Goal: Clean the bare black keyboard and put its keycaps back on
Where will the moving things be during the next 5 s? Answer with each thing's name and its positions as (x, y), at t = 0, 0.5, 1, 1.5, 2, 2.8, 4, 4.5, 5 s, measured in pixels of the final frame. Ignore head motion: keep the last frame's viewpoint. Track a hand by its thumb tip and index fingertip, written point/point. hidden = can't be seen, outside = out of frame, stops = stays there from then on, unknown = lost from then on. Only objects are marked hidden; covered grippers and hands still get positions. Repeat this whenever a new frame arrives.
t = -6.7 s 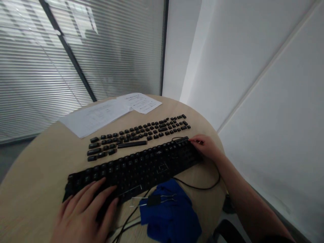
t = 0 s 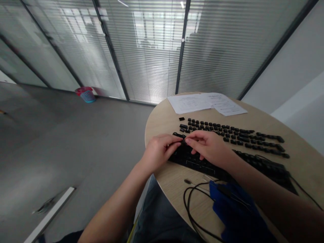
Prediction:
wide black Tab keycap: (184, 140) (188, 138) (178, 139) (175, 144) stops
wide black Caps Lock keycap: (182, 119) (182, 119) (182, 119) (182, 119) (182, 119) (182, 119) (179, 115) (180, 117) (175, 115)
left hand: (180, 143)/(183, 141) (166, 152)/(170, 151) (161, 171)/(168, 160) stops
right hand: (185, 142)/(183, 143) (184, 136)/(186, 136) (180, 141)/(176, 138) (175, 144)/(174, 144) (175, 143)/(174, 144) (176, 141)/(175, 143) (179, 119)/(181, 115) (183, 119)/(181, 117) (179, 115)/(174, 114)

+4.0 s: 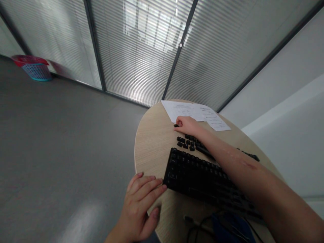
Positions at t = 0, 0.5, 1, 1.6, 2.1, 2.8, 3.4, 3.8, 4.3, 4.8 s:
wide black Caps Lock keycap: (176, 125) (176, 127) (171, 125) (175, 124) (178, 125) (179, 131) (181, 134) stops
right hand: (175, 129)/(177, 126) (179, 130)/(176, 128) (176, 125)/(170, 123) (176, 127)/(174, 124) (176, 129)/(180, 127) (179, 134)/(176, 133) (181, 132)/(177, 132) (182, 133)/(178, 133) (188, 131)/(186, 130) (188, 128)/(185, 127)

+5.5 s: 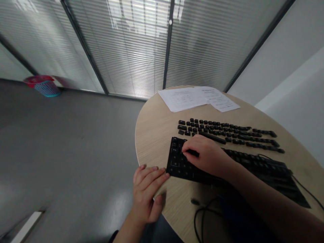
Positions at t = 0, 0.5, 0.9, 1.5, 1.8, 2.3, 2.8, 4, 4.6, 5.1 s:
small black keycap: (192, 120) (192, 120) (192, 120) (192, 120) (192, 120) (192, 120) (192, 120) (192, 120) (191, 119) (191, 140)
right hand: (186, 151)/(184, 155) (183, 153)/(181, 154) (182, 153)/(182, 154) (183, 153)/(182, 155) (184, 153)/(183, 156) (184, 153)/(184, 157) (182, 153)/(182, 157) (203, 129)/(199, 130) (193, 119)/(191, 120) (194, 140)/(192, 140)

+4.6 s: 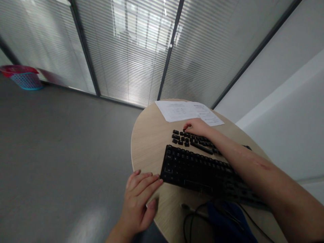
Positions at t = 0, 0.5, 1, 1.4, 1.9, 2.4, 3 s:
small black keycap: (184, 130) (185, 149) (181, 160) stops
right hand: (186, 130)/(184, 130) (188, 149)/(186, 148) (183, 162)/(181, 162) (182, 161)/(180, 162) (183, 161)/(180, 163) (181, 161)/(180, 162) (182, 162)/(181, 165)

